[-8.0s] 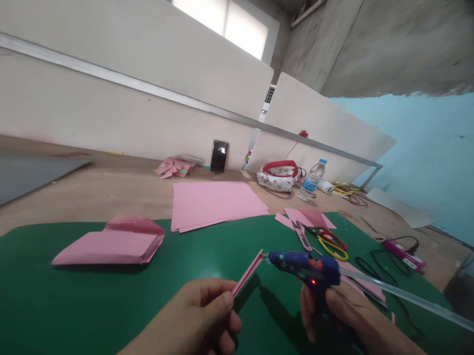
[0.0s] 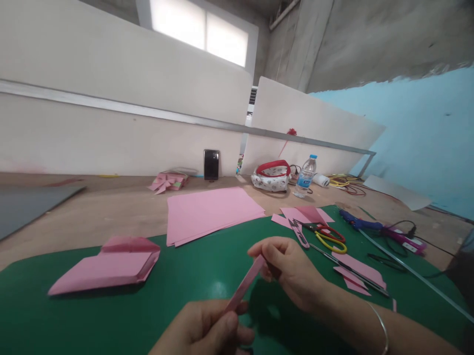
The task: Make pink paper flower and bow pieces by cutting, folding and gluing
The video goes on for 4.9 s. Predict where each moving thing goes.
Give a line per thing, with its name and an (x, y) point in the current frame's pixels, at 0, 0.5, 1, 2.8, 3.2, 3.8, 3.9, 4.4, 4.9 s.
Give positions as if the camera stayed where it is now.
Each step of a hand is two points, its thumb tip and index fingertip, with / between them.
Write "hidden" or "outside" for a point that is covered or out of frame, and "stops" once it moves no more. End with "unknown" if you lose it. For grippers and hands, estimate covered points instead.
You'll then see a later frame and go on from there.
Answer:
blue hot glue gun: (361, 224) (361, 224) (361, 224) (361, 220) (367, 171) (266, 257) (265, 262) (262, 267) (262, 270)
narrow pink paper strip: (244, 286) (241, 260) (210, 253) hidden hidden (211, 280) (212, 279) (215, 281) (214, 282)
right hand: (255, 252)/(248, 264) (270, 220)/(271, 227) (256, 271)/(248, 264) (355, 213)/(352, 210) (349, 175)/(332, 192) (264, 284)/(266, 277) (263, 288)/(267, 279) (259, 291)/(270, 281) (261, 293)/(274, 285)

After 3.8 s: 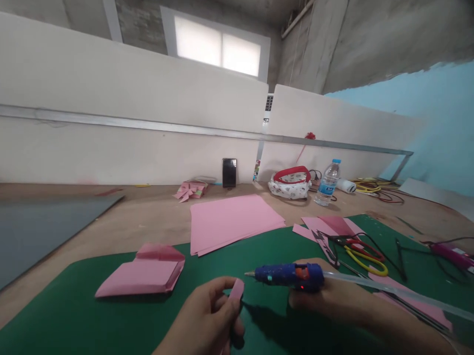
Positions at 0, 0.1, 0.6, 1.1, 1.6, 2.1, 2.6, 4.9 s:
blue hot glue gun: (293, 276) (292, 281) (289, 287) (290, 291) (291, 292) (312, 265) (289, 293) hidden
narrow pink paper strip: (235, 296) (236, 295) (239, 298) (238, 299) (239, 302) (239, 299) (240, 304) (238, 304)
left hand: (249, 284)/(248, 289) (251, 285)/(249, 290) (250, 285)/(250, 308) (254, 286)/(251, 310) (253, 286)/(249, 319) (252, 281)/(244, 318) (255, 288)/(247, 322) (256, 288)/(241, 317)
right hand: (292, 308)/(293, 299) (292, 312)/(295, 302) (287, 315)/(299, 304) (289, 317)/(304, 310) (288, 321)/(304, 311) (304, 291)/(319, 285) (290, 326)/(301, 306) unknown

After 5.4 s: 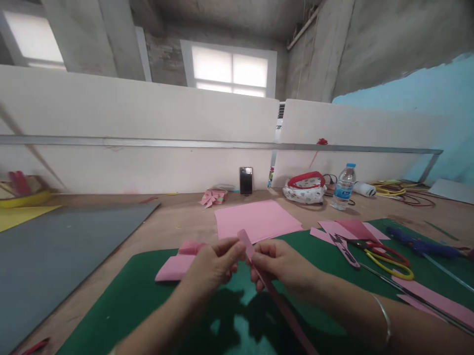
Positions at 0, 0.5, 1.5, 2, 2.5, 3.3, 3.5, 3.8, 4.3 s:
narrow pink paper strip: (270, 287) (246, 268) (247, 281) (249, 283) (249, 289) (245, 301) (320, 286) (315, 283) (311, 282)
folded pink paper pouch: (178, 264) (202, 273) (214, 292) (215, 294) (217, 298) (217, 296) (215, 293) (213, 287) (209, 289)
left hand: (246, 240)/(247, 253) (208, 290)/(222, 267) (237, 305)/(239, 277) (237, 306)/(241, 278) (245, 308)/(242, 278) (242, 300)/(242, 304) (239, 300)/(241, 305) (237, 305)/(237, 295) (238, 304)/(237, 314)
right hand: (245, 257)/(249, 270) (254, 277)/(257, 282) (257, 285)/(264, 291) (259, 286)/(265, 291) (258, 292)/(261, 299) (252, 300)/(258, 312) (250, 301)/(254, 313) (250, 298)/(247, 309) (245, 301)/(256, 312)

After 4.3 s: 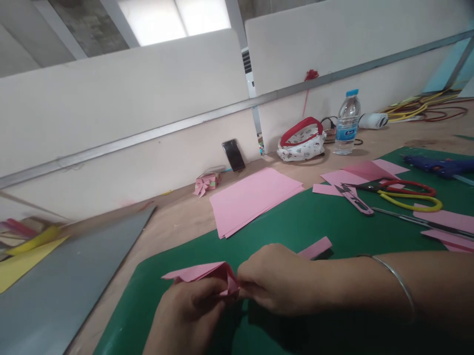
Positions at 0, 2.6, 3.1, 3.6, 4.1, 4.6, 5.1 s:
folded pink paper pouch: (213, 276) (206, 223) (216, 221) (225, 219) (226, 207) (230, 209) (239, 203)
left hand: (234, 295)/(236, 303) (236, 227)/(239, 224) (242, 233)/(246, 229) (232, 231)/(238, 232) (226, 226)/(230, 223) (218, 224)/(230, 224) (214, 224)/(218, 214)
right hand: (242, 290)/(257, 295) (239, 224)/(249, 224) (245, 222)/(238, 224) (248, 213)/(256, 222) (254, 210)/(255, 215) (251, 210)/(254, 211) (251, 223)/(253, 233)

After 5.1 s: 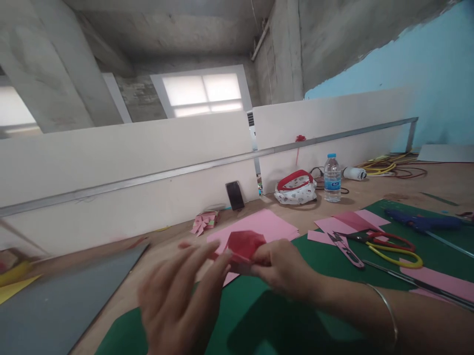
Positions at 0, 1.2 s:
folded pink paper pouch: (241, 249) (237, 275)
left hand: (219, 271)/(225, 261) (226, 257)/(228, 249)
right hand: (251, 271)/(252, 282) (244, 318)/(251, 321)

